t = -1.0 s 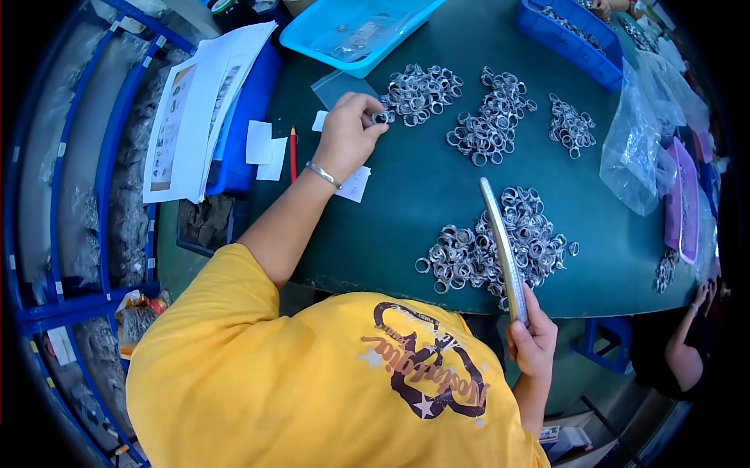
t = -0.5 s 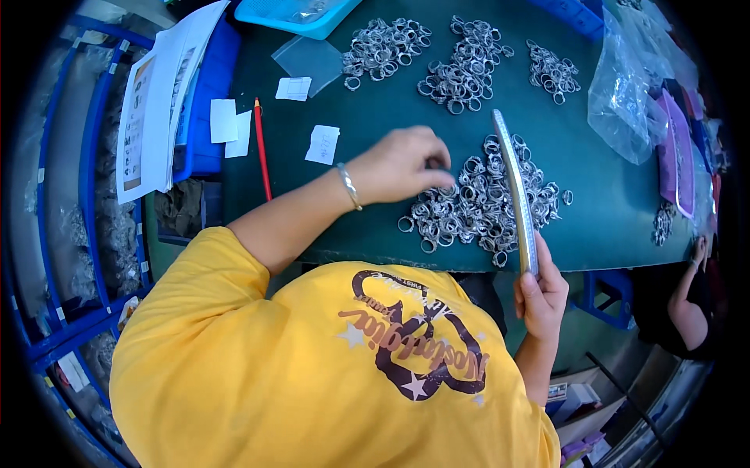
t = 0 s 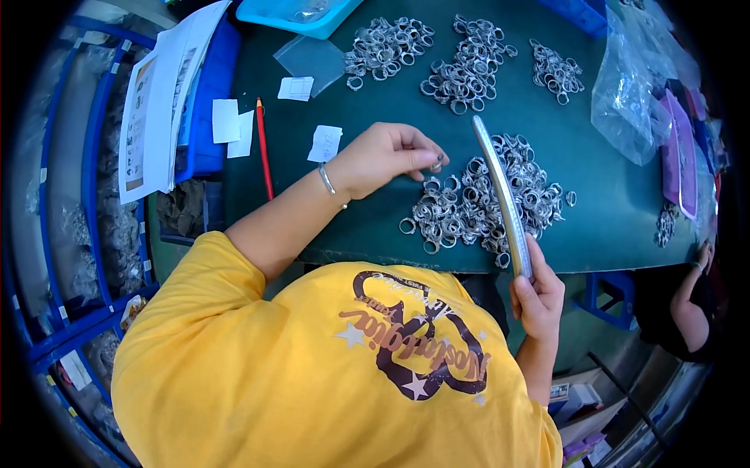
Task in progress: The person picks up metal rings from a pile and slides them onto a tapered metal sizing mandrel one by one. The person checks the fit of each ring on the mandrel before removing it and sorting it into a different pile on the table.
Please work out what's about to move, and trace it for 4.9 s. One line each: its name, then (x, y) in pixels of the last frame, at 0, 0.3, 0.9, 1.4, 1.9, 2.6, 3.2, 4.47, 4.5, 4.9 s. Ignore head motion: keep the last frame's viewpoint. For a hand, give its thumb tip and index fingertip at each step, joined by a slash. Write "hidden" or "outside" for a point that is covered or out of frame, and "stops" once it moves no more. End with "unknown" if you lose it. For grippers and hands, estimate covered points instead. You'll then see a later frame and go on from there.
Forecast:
tapered metal sizing mandrel: (505, 197) (470, 212) (450, 203) (471, 198) (591, 136) (525, 161) (447, 198) (516, 199) (513, 199) (480, 203)
silver metal ring: (435, 166) (437, 146) (450, 201) (434, 149) hidden hidden hidden hidden hidden hidden
silver metal ring: hidden hidden hidden hidden (430, 184) (429, 172) (441, 189) (443, 116) stops
silver metal ring: hidden hidden hidden hidden hidden hidden hidden (452, 170) (451, 164) (430, 133)
left hand: (433, 154)/(437, 157) (428, 146)/(440, 138) (448, 220)/(458, 196) (436, 161)/(445, 145) (427, 192)/(432, 181) (424, 176)/(434, 162) (436, 206)/(448, 181) (445, 172)/(457, 157) (445, 167)/(457, 152) (419, 123)/(438, 120)
right hand: (518, 278)/(525, 238) (500, 288)/(506, 246) (484, 280)/(490, 234) (514, 275)/(506, 229) (608, 172)/(595, 153) (540, 250)/(545, 205) (491, 277)/(491, 228) (532, 275)/(539, 235) (531, 275)/(538, 235) (512, 278)/(517, 239)

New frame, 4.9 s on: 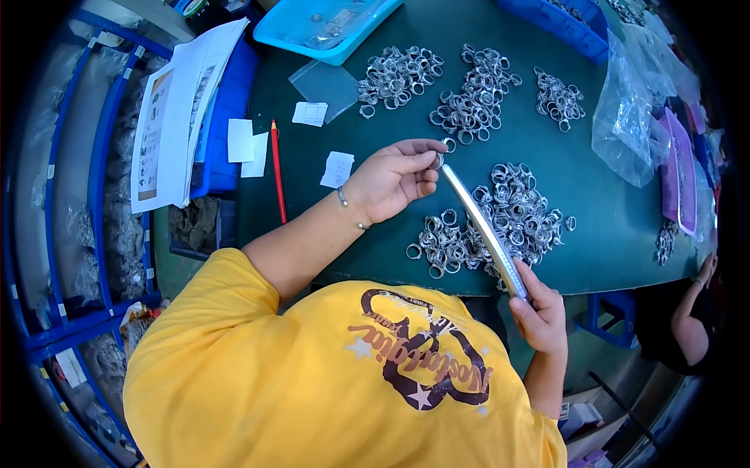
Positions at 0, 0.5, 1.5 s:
tapered metal sizing mandrel: (483, 228) (466, 222) (521, 218)
silver metal ring: (436, 161) (459, 210) (437, 132)
left hand: (426, 152)/(444, 149) (455, 220)/(465, 198) (451, 207)/(455, 198)
right hand: (512, 300)/(517, 262) (497, 300)/(501, 257) (530, 291)/(537, 254)

